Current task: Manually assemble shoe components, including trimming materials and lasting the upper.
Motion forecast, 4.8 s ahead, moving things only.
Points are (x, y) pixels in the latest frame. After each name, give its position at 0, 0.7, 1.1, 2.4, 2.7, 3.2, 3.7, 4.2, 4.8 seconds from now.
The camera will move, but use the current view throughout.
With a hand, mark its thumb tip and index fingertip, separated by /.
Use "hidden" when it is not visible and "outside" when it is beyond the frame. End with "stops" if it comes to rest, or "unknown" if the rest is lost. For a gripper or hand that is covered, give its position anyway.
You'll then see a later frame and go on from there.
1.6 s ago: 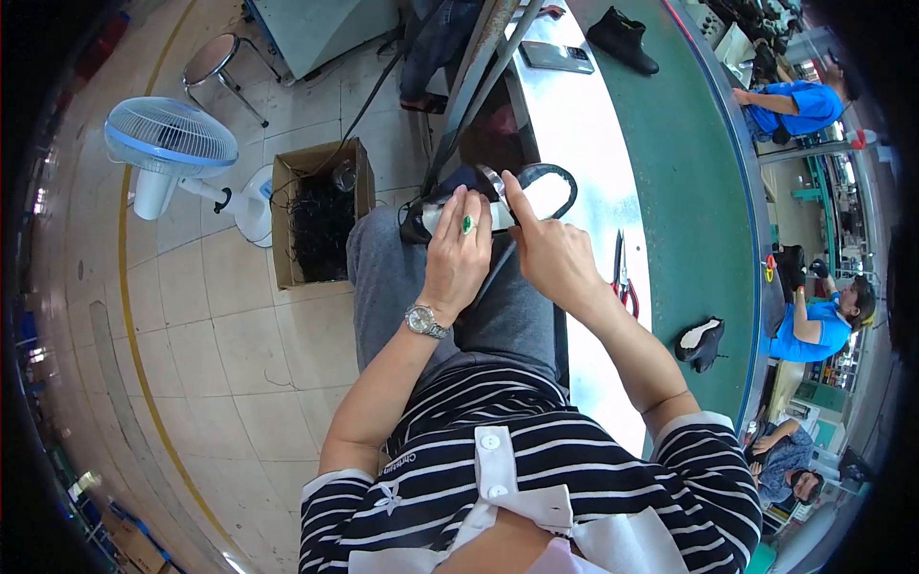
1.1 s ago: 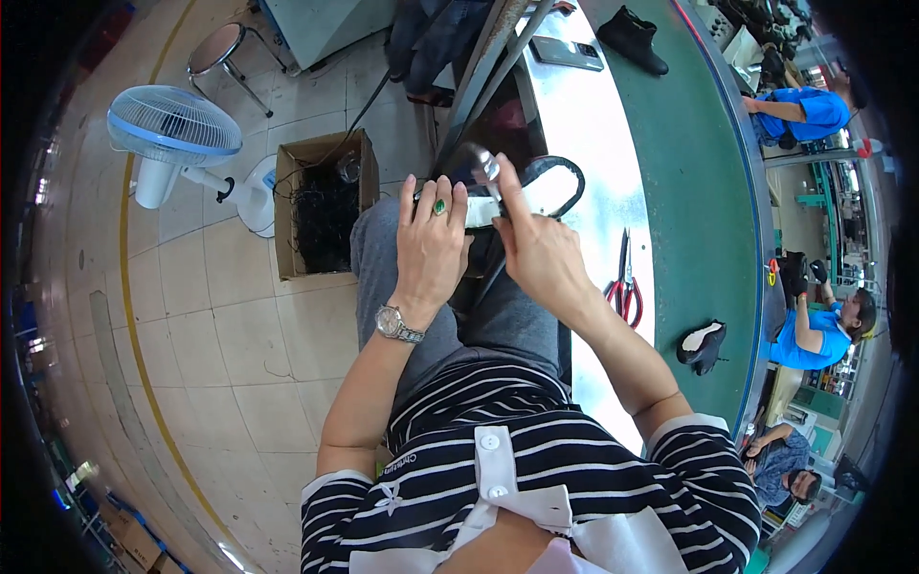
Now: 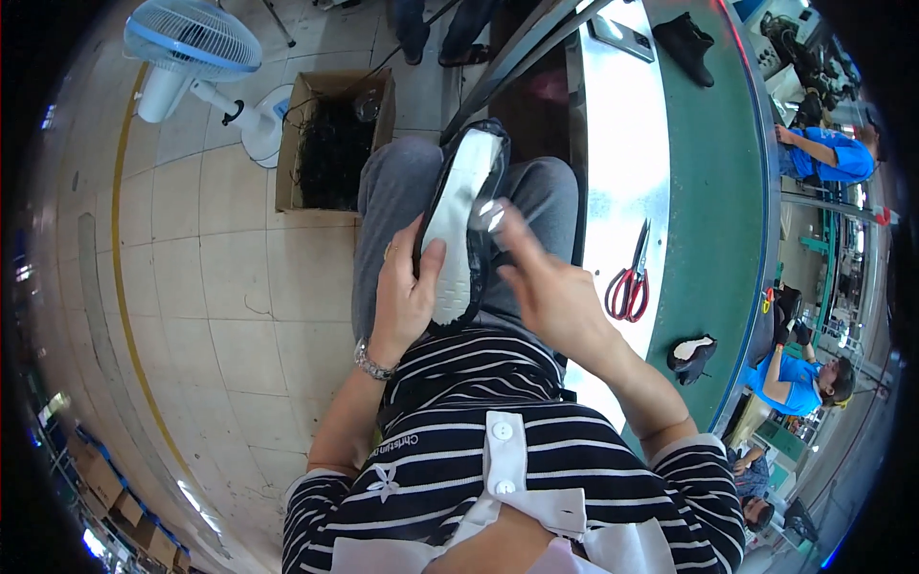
black ankle boot with white insole: (461, 222) (467, 228) (468, 226) (470, 230) stops
green-handled lasting pliers: (500, 234) (477, 261) (486, 271) (486, 182) (487, 196) (481, 214) (509, 274) (511, 277) (474, 267)
left hand: (441, 246)/(420, 219) (437, 262)/(426, 245) (427, 219)/(446, 191) (466, 211)/(452, 172) (471, 222)/(450, 177) (475, 255)/(445, 180) (420, 234)/(472, 222) (455, 252)/(453, 215) (470, 277)/(449, 209)
right hand: (513, 274)/(515, 202) (533, 276)/(467, 233) (512, 294)/(469, 249) (508, 204)/(470, 149) (505, 217)/(467, 162) (502, 246)/(466, 182) (544, 285)/(460, 273) (537, 289)/(467, 277) (498, 283)/(449, 231)

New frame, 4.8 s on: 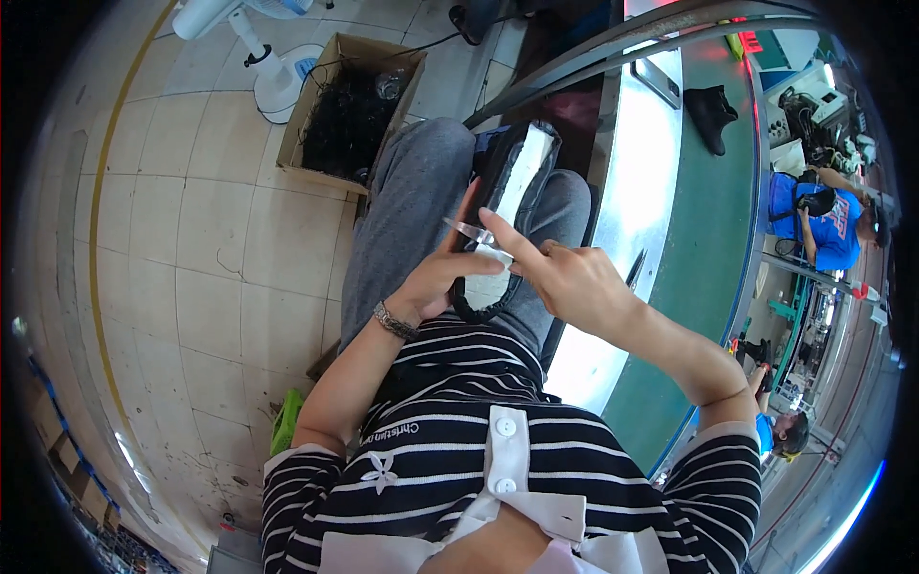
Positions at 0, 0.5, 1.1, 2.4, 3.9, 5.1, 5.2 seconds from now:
black ankle boot with white insole: (504, 220) (501, 219) (504, 218) (510, 218) (507, 215) (470, 205) (475, 199)
green-handled lasting pliers: (505, 251) (528, 284) (522, 267) (484, 273) (530, 301) (408, 209) (415, 229)
left hand: (494, 262)/(479, 194) (443, 237)/(485, 237) (481, 256)/(462, 208) (497, 281)/(465, 210) (507, 301)/(476, 216) (445, 253)/(449, 200) (451, 255)/(455, 199)
right hand: (522, 273)/(492, 210) (525, 313)/(502, 255) (531, 291)/(511, 220) (537, 285)/(472, 236) (524, 317)/(459, 318) (478, 237)/(382, 196) (492, 237)/(406, 205)

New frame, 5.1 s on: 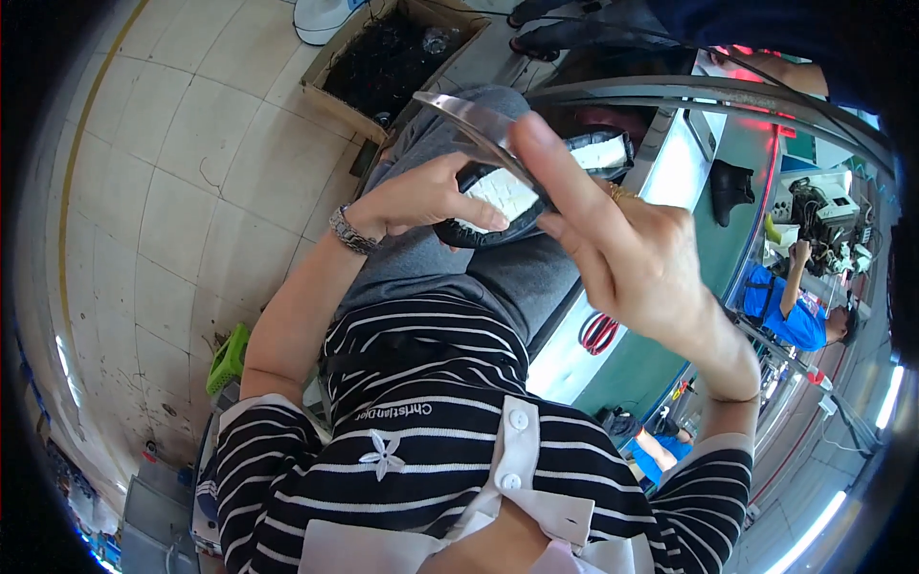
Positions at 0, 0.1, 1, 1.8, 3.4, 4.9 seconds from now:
black ankle boot with white insole: (534, 184) (540, 181) (521, 196) (514, 193) (630, 319) (646, 367)
black ankle boot with white insole: (729, 189) (729, 189) (729, 189) (729, 189) (729, 189) (708, 222)
green-handled lasting pliers: (520, 165) (511, 189) (600, 155) (605, 207) (607, 286) (607, 286)
left hand: (501, 224)/(506, 171) (505, 227)/(513, 172) (506, 260)/(499, 176) (538, 220)/(520, 169) (742, 431)/(757, 343) unknown
right hand: (560, 220)/(520, 140) (561, 224)/(504, 160) (629, 207)/(604, 136) (593, 254)/(624, 198) (635, 334)/(624, 328) (727, 234)/(726, 236)

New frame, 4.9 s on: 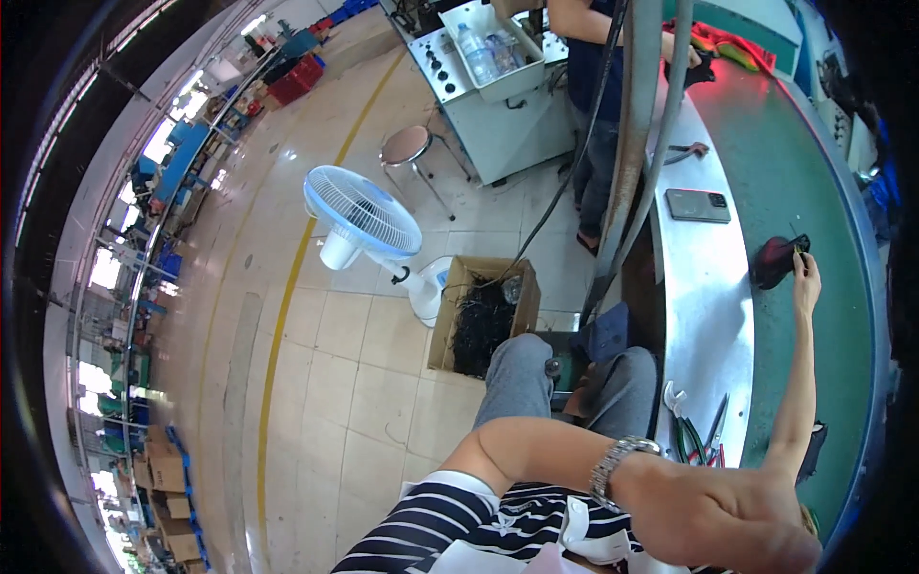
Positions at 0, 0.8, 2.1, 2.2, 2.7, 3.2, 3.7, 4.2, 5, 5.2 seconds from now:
black ankle boot with white insole: (777, 261) (606, 423) (525, 418) (526, 423) (548, 421) (551, 422) (556, 425) (556, 421) (552, 422) (546, 421)
green-handled lasting pliers: (682, 425) (682, 425) (675, 423) (683, 422) (630, 433) (596, 408) (599, 397) (579, 368) (609, 378) (681, 384)
short black string: (794, 232) (605, 342) (526, 393) (529, 396) (545, 396) (552, 399) (554, 401) (556, 399) (550, 392) (540, 389)
right hand: (795, 252)/(800, 251) (639, 367)/(634, 369) (644, 450)/(656, 425) (674, 439)/(693, 414) (616, 435)/(616, 403) (574, 404)/(578, 369) (596, 418)/(589, 371) (589, 389)/(573, 338) (603, 408)/(609, 354) (661, 408)/(692, 375)

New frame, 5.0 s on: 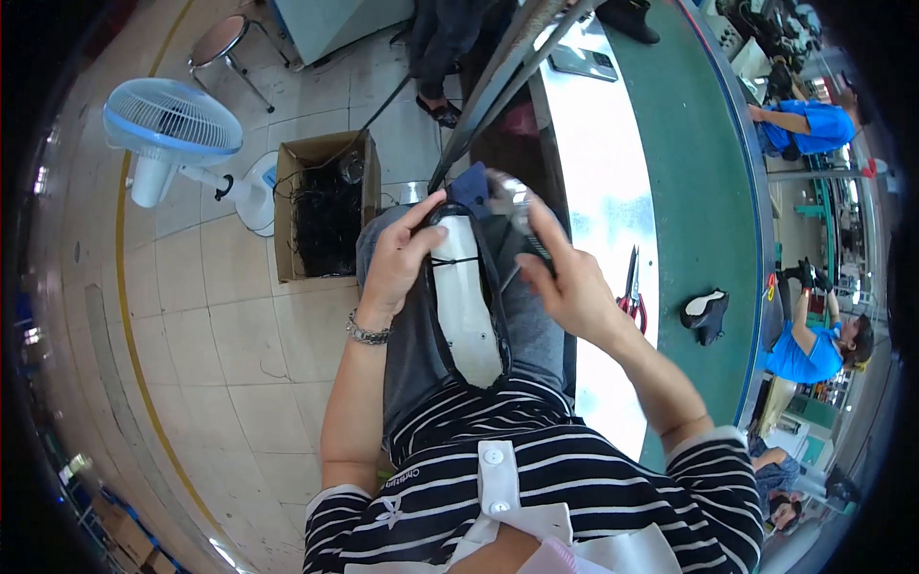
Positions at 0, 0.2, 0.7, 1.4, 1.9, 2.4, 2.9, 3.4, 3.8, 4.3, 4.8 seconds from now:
black ankle boot with white insole: (465, 297) (456, 298) (455, 297) (463, 299) (451, 300) (451, 300) (503, 264) (511, 210) (512, 225) stops
green-handled lasting pliers: (528, 230) (594, 233) (600, 259) (600, 259) (600, 259) (600, 259) (606, 245) (596, 258) (583, 257) (579, 247) (623, 189)
red-handled scissors: (632, 296) (632, 296) (621, 305) (509, 350) (605, 320) (630, 302) stops
left hand: (444, 225)/(448, 194) (431, 213)/(439, 196) (420, 265)/(409, 228) (432, 264)/(425, 236) (391, 268)/(388, 250) (330, 231)/(273, 204) (545, 263)/(545, 224) (534, 157)/(505, 162) (522, 261)/(531, 182) (517, 261)/(536, 209) (526, 255)/(537, 209)
right hand: (529, 267)/(528, 199) (577, 260)/(603, 223) (613, 323)/(630, 312) (518, 356)/(499, 381) (594, 324)/(599, 324) (613, 290)/(629, 277) (599, 254)/(604, 240) (584, 270)/(582, 226) (562, 267)/(553, 227) (578, 280)/(578, 233) (593, 227)/(604, 179)

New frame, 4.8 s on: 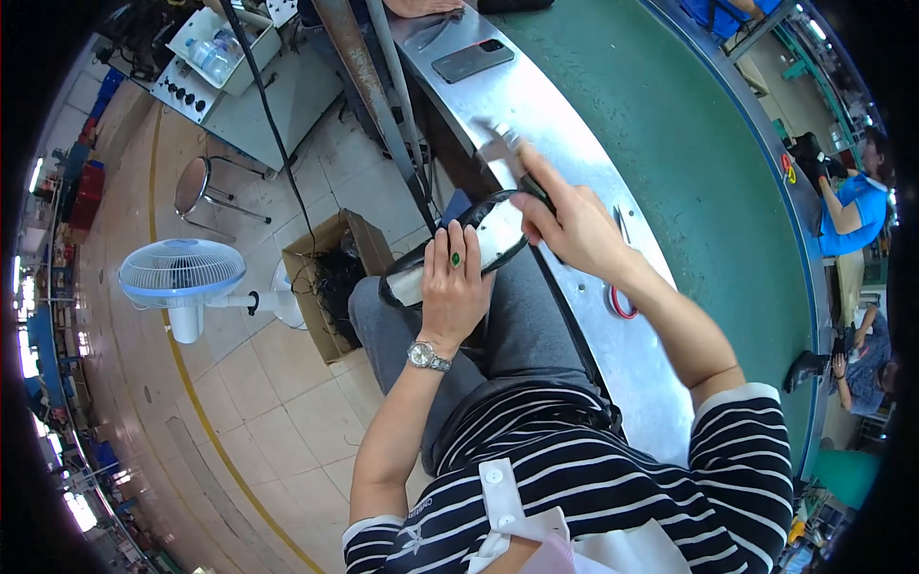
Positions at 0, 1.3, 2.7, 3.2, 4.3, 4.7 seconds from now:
green-handled lasting pliers: (523, 172) (500, 187) (520, 274) (478, 208) (453, 240) (437, 248)
left hand: (488, 270)/(470, 228) (490, 266)/(468, 226) (464, 281)/(452, 229) (460, 265)/(449, 228) (450, 265)/(430, 238) (436, 279)/(418, 247)
right hand: (520, 221)/(510, 170) (500, 226)/(498, 160) (516, 280)/(504, 247) (498, 234)/(482, 177) (486, 254)/(456, 202) (469, 261)/(439, 205)

